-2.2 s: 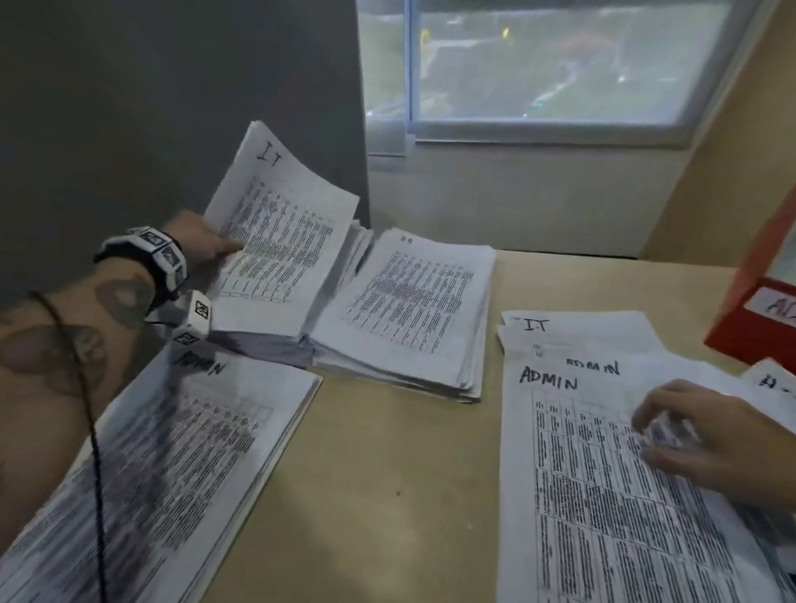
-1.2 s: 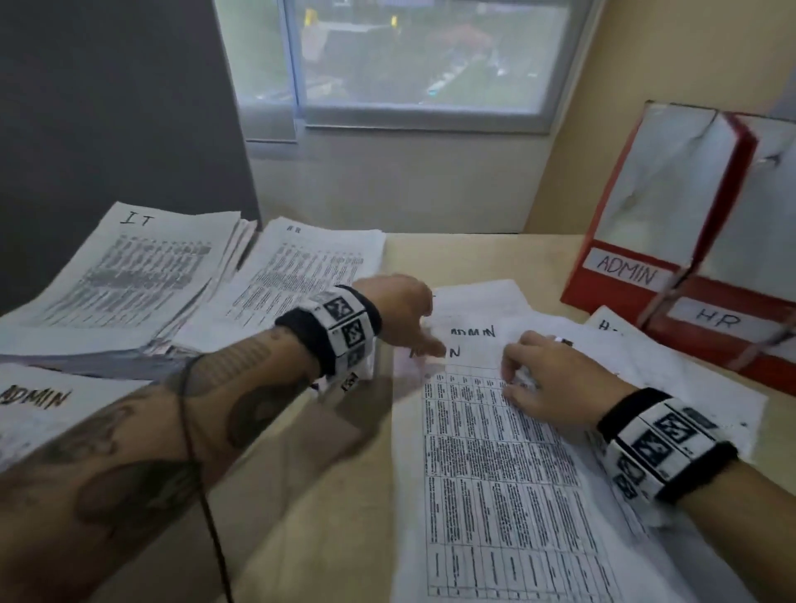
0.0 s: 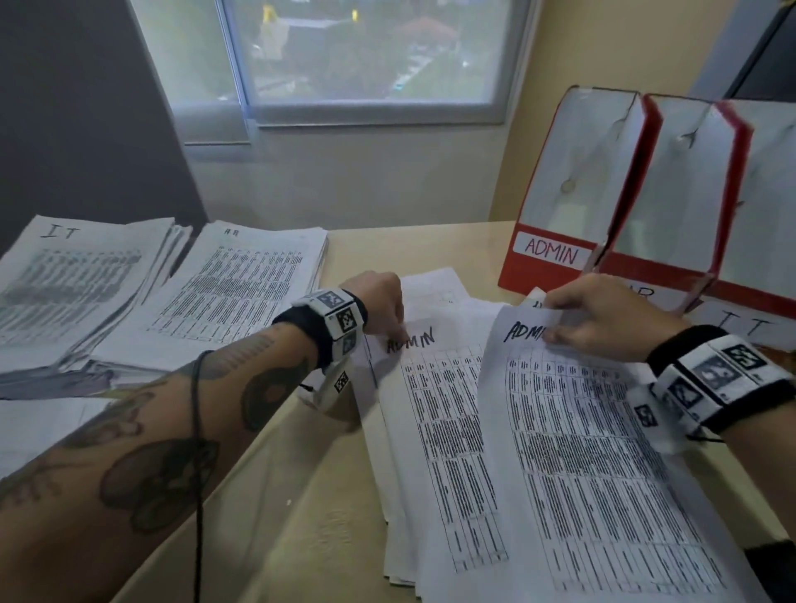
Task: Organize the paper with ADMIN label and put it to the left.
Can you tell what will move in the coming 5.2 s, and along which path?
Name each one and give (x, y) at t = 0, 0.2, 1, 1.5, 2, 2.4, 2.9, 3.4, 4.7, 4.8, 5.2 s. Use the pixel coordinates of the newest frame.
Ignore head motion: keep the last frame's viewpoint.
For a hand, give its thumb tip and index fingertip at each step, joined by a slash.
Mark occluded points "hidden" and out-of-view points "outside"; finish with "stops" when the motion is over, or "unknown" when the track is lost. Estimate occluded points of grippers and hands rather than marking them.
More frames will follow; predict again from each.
batch of ADMIN-labelled sheets: (585, 460) (579, 474) (561, 480) (589, 489) (578, 483) (550, 457) (588, 466) (570, 464) (613, 475) (615, 474) (599, 469)
left hand: (410, 341)/(397, 323) (421, 338)/(401, 333) (470, 305)/(450, 324) (436, 337)/(431, 323) (426, 298)/(425, 300) (501, 312)/(499, 307) (444, 374)/(436, 336) (454, 310)/(444, 320) (453, 301)/(448, 304) (438, 311)/(432, 316) (423, 311)/(417, 310)
right hand: (538, 338)/(536, 336) (526, 351)/(528, 350) (528, 356)/(534, 349) (559, 374)/(547, 361) (557, 363)/(555, 361) (537, 340)/(534, 332) (587, 345)/(579, 330) (542, 343)/(538, 332) (600, 353)/(595, 341) (590, 349)/(588, 344) (544, 350)/(550, 347)

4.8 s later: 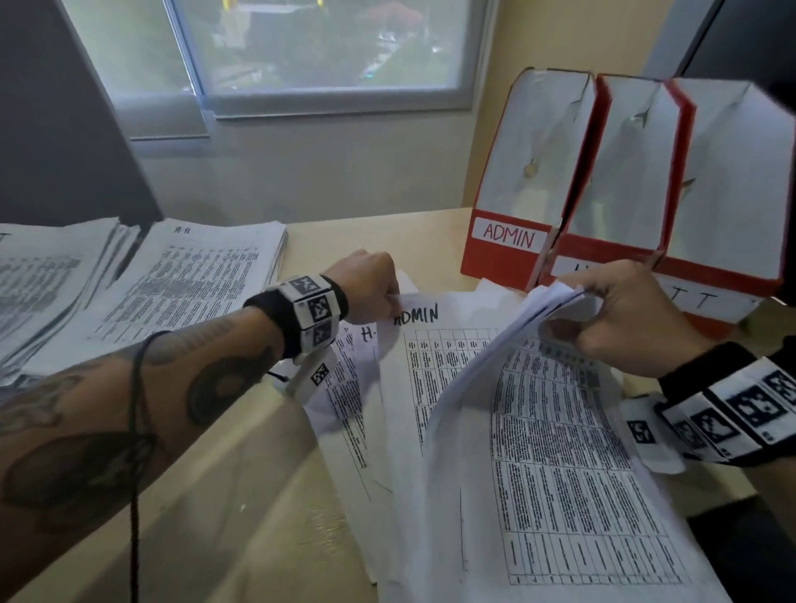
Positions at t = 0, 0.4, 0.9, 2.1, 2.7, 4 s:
batch of ADMIN-labelled sheets: (566, 454) (551, 450) (533, 444) (533, 440) (531, 442) (508, 455)
left hand: (397, 302)/(391, 307) (381, 303)/(375, 302) (429, 276)/(404, 299) (410, 286)/(401, 286) (435, 289)/(398, 291) (419, 341)/(411, 269)
right hand: (543, 331)/(540, 327) (498, 335)/(504, 332) (508, 333)/(490, 296) (526, 331)/(516, 335) (517, 332)/(510, 338) (462, 345)/(455, 339)

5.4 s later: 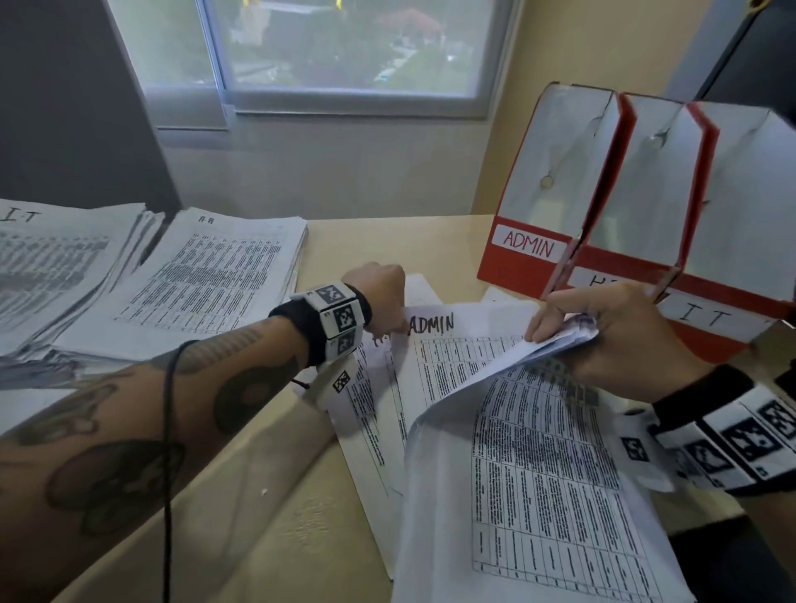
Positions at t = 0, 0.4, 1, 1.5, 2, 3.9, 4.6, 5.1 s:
batch of ADMIN-labelled sheets: (541, 460) (540, 455) (543, 459) (538, 458) (547, 461) (519, 178) (517, 205) (498, 186)
left hand: (404, 326)/(388, 323) (401, 317)/(385, 301) (402, 318)/(392, 306) (447, 307)/(443, 308) (427, 348)/(400, 332) (463, 150)/(443, 129) (459, 208)/(440, 194) (434, 217)/(409, 233)
right hand: (540, 355)/(537, 347) (536, 333)/(547, 337) (531, 344)/(537, 350) (521, 343)/(514, 337) (541, 352)/(543, 299) (526, 303)/(564, 274) (543, 215)/(587, 226) (499, 238)/(551, 226)

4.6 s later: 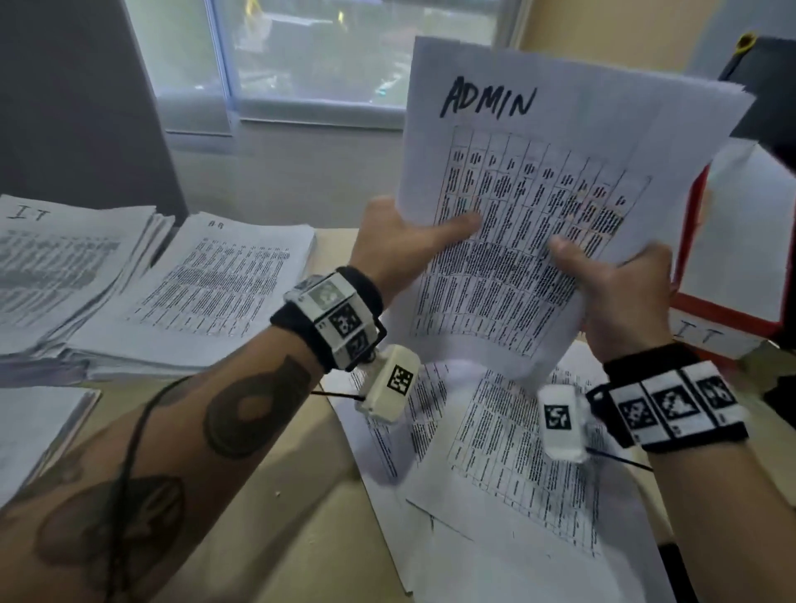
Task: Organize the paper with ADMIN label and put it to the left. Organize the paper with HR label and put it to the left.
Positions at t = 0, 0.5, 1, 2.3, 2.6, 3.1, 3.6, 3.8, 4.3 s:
batch of ADMIN-labelled sheets: (529, 224) (510, 205) hidden (73, 393) stops
batch of HR-labelled sheets: (522, 460) (522, 460) (522, 460) (522, 460) (522, 460) (539, 441) (580, 462) (546, 460) (527, 448)
left hand: (475, 224)/(456, 210) (449, 231)/(423, 245) unknown
right hand: (553, 233)/(592, 245) (511, 254)/(558, 244) unknown

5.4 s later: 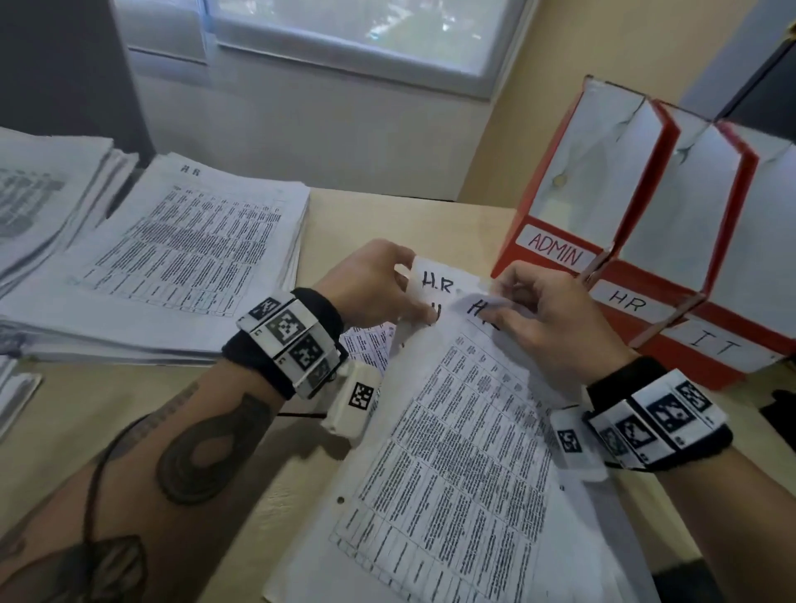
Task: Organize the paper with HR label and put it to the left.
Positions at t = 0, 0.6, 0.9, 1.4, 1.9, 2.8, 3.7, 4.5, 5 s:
batch of HR-labelled sheets: (460, 466) (448, 474) (438, 466) (440, 467) (451, 440) (471, 451) (584, 502) (560, 499) (574, 498)
left hand: (433, 317)/(429, 291) (429, 330)/(427, 299) (413, 302)/(421, 276) (436, 279)/(446, 273) (440, 292)/(389, 307) (442, 288)/(454, 234) (420, 383)/(401, 324) (464, 314)/(447, 300) (436, 314)/(428, 315)
right hand: (479, 309)/(492, 309) (465, 334)/(454, 303) (474, 325)/(473, 304) (492, 326)/(490, 323) (493, 296)/(507, 296) (526, 305)/(524, 287) (623, 340)/(618, 333) (595, 355)/(604, 331) (634, 367)/(616, 339)

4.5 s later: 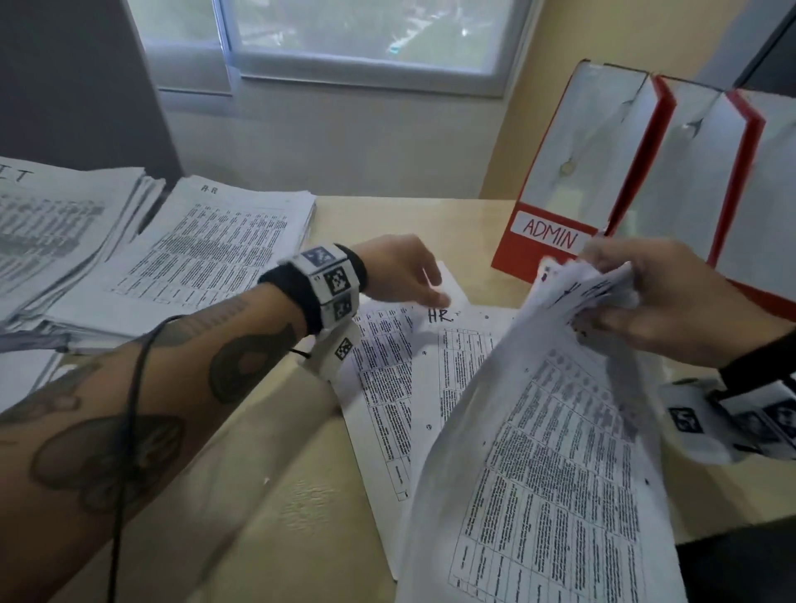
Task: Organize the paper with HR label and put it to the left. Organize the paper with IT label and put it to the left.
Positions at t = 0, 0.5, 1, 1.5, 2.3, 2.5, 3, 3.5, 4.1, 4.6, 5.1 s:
batch of HR-labelled sheets: (547, 472) (570, 473) (514, 437) (499, 415) (487, 195) (493, 166) (464, 163) (196, 233) (210, 262) (187, 238) (187, 238)
IT-labelled sheet: (386, 385) (386, 385) (386, 385) (386, 385) (386, 385) (386, 385) (386, 385) (386, 385) (386, 385) (386, 385) (443, 413)
left hand: (452, 299)/(440, 289) (431, 303)/(424, 305) (469, 217)/(472, 237) (453, 276)/(440, 278) (440, 166)/(423, 163) (436, 147)/(421, 146) (400, 160)/(386, 177) (168, 218)/(137, 220) (190, 240)/(136, 181) (360, 319)/(341, 288) (391, 296)/(374, 278)
right hand: (577, 330)/(580, 303) (615, 339)/(587, 309) (530, 283)/(524, 282) (536, 254)/(544, 257) (555, 174)/(562, 158) (560, 161)/(561, 149) (504, 204)/(511, 188) (436, 361)/(444, 342) (434, 352)/(441, 338) (438, 364)/(445, 347) (407, 305)/(410, 300)

